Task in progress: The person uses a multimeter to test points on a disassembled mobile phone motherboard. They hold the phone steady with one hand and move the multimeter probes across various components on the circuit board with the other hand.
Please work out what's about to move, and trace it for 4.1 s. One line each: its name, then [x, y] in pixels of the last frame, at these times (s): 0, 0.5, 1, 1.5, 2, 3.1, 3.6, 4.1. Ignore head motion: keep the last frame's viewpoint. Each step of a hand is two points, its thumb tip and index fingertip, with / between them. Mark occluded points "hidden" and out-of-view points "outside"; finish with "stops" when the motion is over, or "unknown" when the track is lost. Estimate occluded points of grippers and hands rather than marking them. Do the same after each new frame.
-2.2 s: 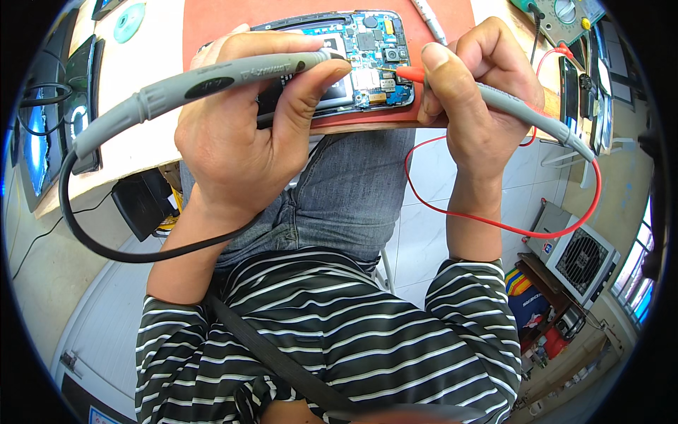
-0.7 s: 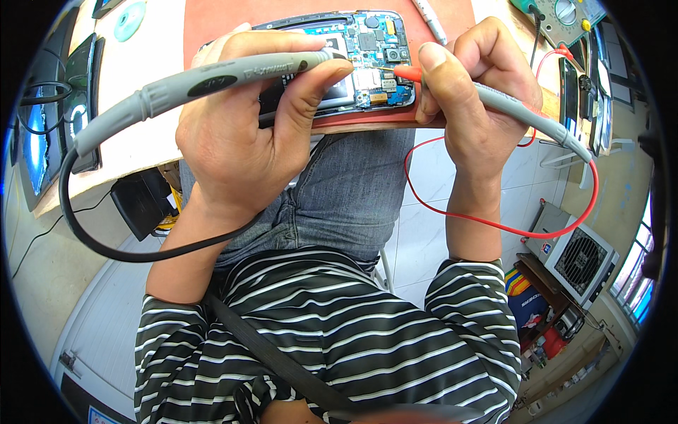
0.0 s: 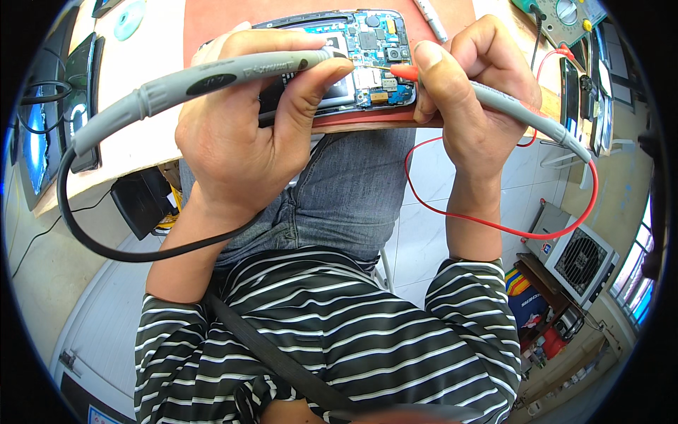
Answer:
gray multimeter probe with red tip and lead: [498, 100] [498, 99] [499, 99] [510, 104] [522, 107] [513, 109] stops
right hand: [424, 40]/[457, 76] [425, 42]/[455, 76] [424, 43]/[454, 77] [450, 42]/[474, 80] [460, 40]/[494, 81] [449, 46]/[484, 88] stops

